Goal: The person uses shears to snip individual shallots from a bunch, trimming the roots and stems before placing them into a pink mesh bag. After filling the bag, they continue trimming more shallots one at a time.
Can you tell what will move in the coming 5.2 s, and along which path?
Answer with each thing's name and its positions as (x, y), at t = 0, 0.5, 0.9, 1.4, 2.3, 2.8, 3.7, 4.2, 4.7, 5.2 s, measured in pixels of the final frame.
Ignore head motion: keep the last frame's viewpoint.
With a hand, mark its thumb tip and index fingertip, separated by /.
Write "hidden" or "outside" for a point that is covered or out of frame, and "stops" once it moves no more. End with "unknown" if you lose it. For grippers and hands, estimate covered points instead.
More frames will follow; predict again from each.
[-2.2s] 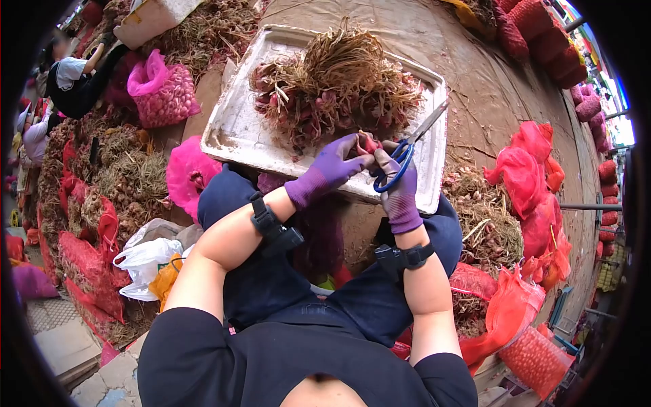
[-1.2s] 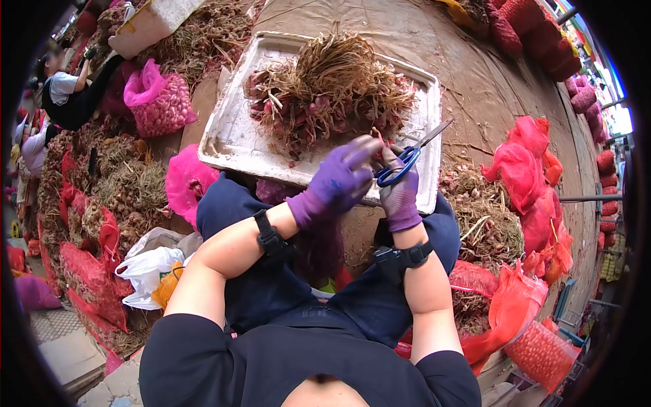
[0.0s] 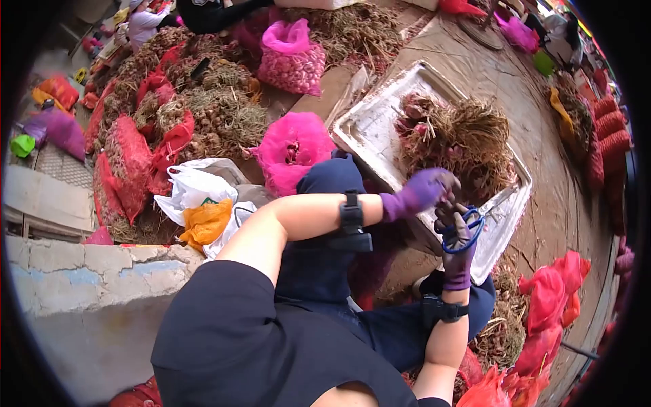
blue-handled shears: (466, 222) (469, 224) (473, 211) (441, 200) (433, 172) (432, 183) (447, 188) (469, 205) (432, 169) (446, 187)
left hand: (451, 177)/(458, 188) (285, 126)/(290, 131) (414, 129)/(415, 110) (435, 119)/(437, 128) (425, 133)/(414, 122) (418, 133)/(408, 109) (412, 112)/(419, 119) (445, 94)/(442, 99) (422, 100)/(424, 109) (426, 131)/(430, 130)
right hand: (458, 214)/(457, 204) (456, 216)/(456, 210) (455, 210)/(456, 213) (439, 202)/(420, 214) (432, 157)/(418, 179) (429, 172)/(418, 194) (455, 184)/(421, 197) (479, 210)/(446, 210) (433, 158)/(409, 180) (446, 182)/(432, 200)

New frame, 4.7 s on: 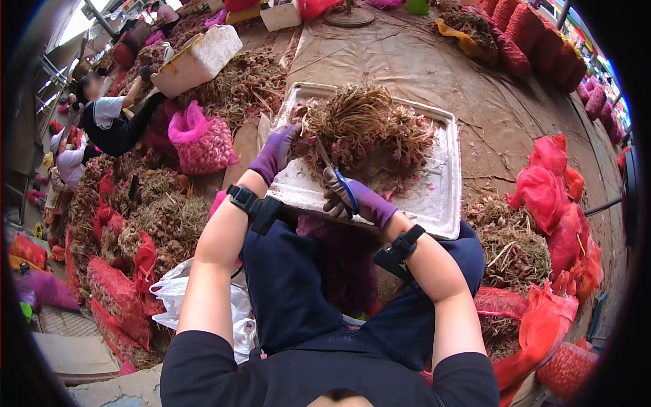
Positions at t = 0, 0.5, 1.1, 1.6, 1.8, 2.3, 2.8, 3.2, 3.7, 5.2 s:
blue-handled shears: (337, 176) (355, 184) (410, 172) (411, 164) (403, 171) (411, 164) (417, 168) (402, 170) stops
red shallot: hidden (312, 160) (390, 178) (383, 172) (373, 160) (389, 173) (378, 169) (384, 181) (382, 169) (384, 181)
left hand: (298, 124)/(306, 129) (311, 149)/(318, 145) (383, 179)/(389, 173) (373, 164)/(382, 167) (363, 154)/(375, 156) (386, 176)/(390, 166) (382, 175)/(384, 159) (383, 179)/(387, 176) (378, 162)/(390, 161) (381, 188)/(385, 170)
right hand: (327, 168)/(326, 196) (350, 180)/(351, 202) (394, 181)/(401, 175) (393, 180)/(398, 173) (393, 180)/(395, 176) (394, 179)/(399, 172) (403, 173)/(404, 170) (386, 183)/(391, 178) (381, 175)/(387, 169) (389, 177)/(394, 174)

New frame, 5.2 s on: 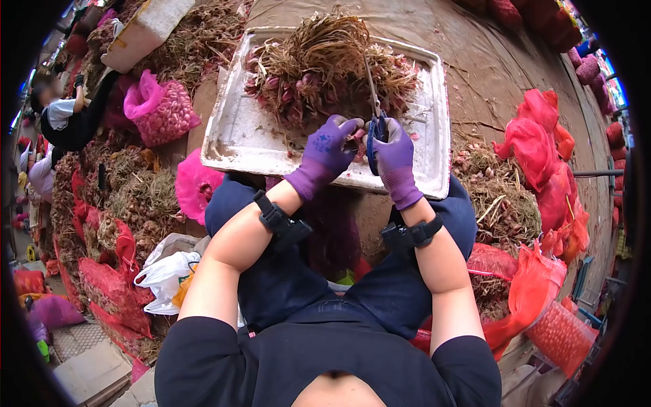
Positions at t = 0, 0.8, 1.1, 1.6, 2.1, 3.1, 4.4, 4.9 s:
blue-handled shears: (376, 119) (391, 120) (381, 121) (380, 122) (374, 121) (360, 138) (367, 129) (390, 126)
red shallot: (358, 135) (355, 126) (351, 133) (354, 130) (350, 134) (330, 98) (354, 146) (365, 133)
left hand: (355, 144)/(359, 122) (361, 134)/(365, 118) (351, 123)/(358, 121) (355, 135)/(360, 118) (355, 147)/(358, 114) (306, 88)/(327, 92) (354, 122)/(364, 135) (360, 143)/(363, 123)
right hand: (364, 132)/(370, 127) (369, 131)/(375, 122) (363, 132)/(364, 121) (364, 130)/(360, 126) (351, 142)/(354, 128) (342, 156)/(368, 143) (353, 144)/(367, 124) (368, 139)/(365, 129)

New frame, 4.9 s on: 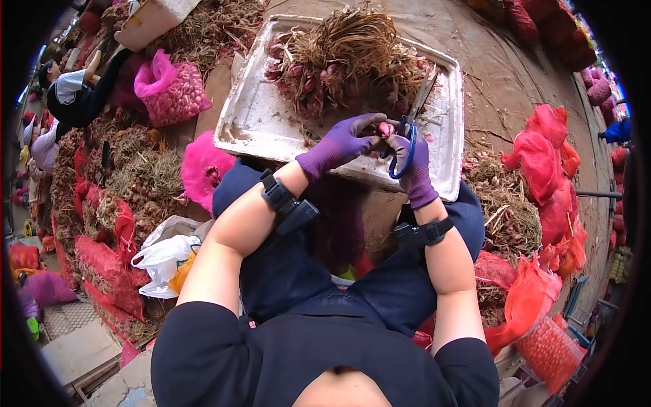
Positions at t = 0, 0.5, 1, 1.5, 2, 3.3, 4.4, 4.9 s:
blue-handled shears: (410, 125) (426, 126) (409, 121) (415, 121) (406, 120) (412, 117) (420, 116) (411, 121)
left hand: (380, 138)/(383, 119) (380, 127)/(390, 122) (376, 136)/(386, 124) (372, 111)/(377, 105) (372, 129)/(379, 119) (380, 143)/(386, 126) (378, 131)/(388, 127) (375, 123)/(381, 117)
right hand: (388, 136)/(385, 125) (403, 124)/(394, 129) (390, 134)/(389, 130) (392, 129)/(388, 123) (386, 133)/(386, 125) (393, 128)/(397, 119) (392, 130)/(397, 119) (390, 134)/(386, 125)

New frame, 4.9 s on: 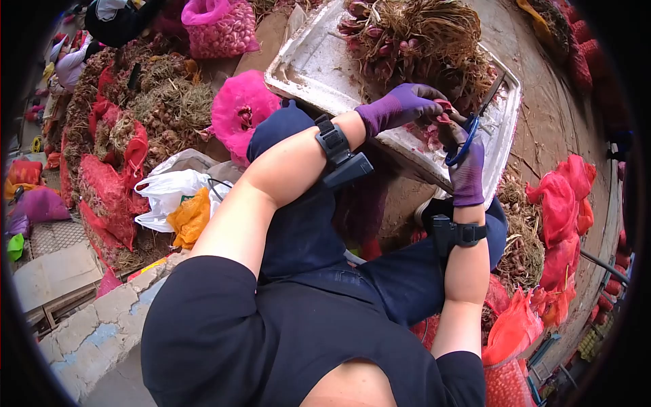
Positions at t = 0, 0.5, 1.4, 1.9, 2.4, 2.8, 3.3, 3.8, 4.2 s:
blue-handled shears: (475, 120) (478, 120) (465, 111) (484, 115) (463, 115) (473, 115) (465, 116) (467, 125) (464, 118)
red shallot: (442, 110) (440, 102) (440, 116) (449, 118) (444, 95) (452, 106) (435, 111) stops
left hand: (444, 109)/(448, 106) (434, 94)/(444, 102) (435, 110)/(434, 124) (455, 121)/(453, 133) (438, 84)/(450, 96) (445, 101)/(455, 102) (433, 120)/(446, 98) (440, 131)/(444, 99) (436, 131)/(442, 107)
right hand: (453, 125)/(450, 115) (457, 120)/(455, 112) (445, 119)/(450, 110) (458, 121)/(463, 110) (450, 108)/(446, 110) (457, 115)/(451, 109) (447, 115)/(452, 112) stops

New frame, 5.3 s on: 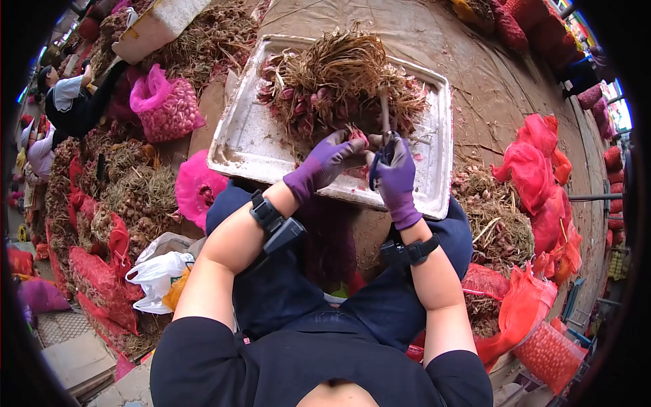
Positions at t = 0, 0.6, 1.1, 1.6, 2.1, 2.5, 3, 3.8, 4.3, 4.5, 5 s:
blue-handled shears: (386, 142) (378, 144) (370, 144) (363, 151) (384, 144) (348, 162) (355, 167) (394, 141) (394, 145) (379, 152) (374, 141)
red shallot: (357, 139) (360, 142) (356, 150) (350, 152) (355, 148) (348, 145) (353, 147) (362, 149) (359, 147) (355, 150) (353, 144)
left hand: (357, 140)/(363, 139) (361, 140)/(367, 137) (354, 142)/(356, 139) (350, 144)/(354, 136) (349, 140)/(355, 141) (343, 140)/(350, 136) (356, 154)/(364, 147) (349, 131)/(362, 133) (363, 152)/(364, 151) (357, 156)/(358, 156) (355, 154)/(361, 145)
right hand: (369, 154)/(377, 144) (369, 153)/(379, 144) (366, 154)/(377, 145) (363, 155)/(373, 148) (373, 151)/(379, 144) (357, 159)/(361, 152) (357, 162)/(361, 153) (371, 148)/(373, 145) (369, 153)/(374, 145) (363, 156)/(371, 146) (354, 162)/(366, 143)

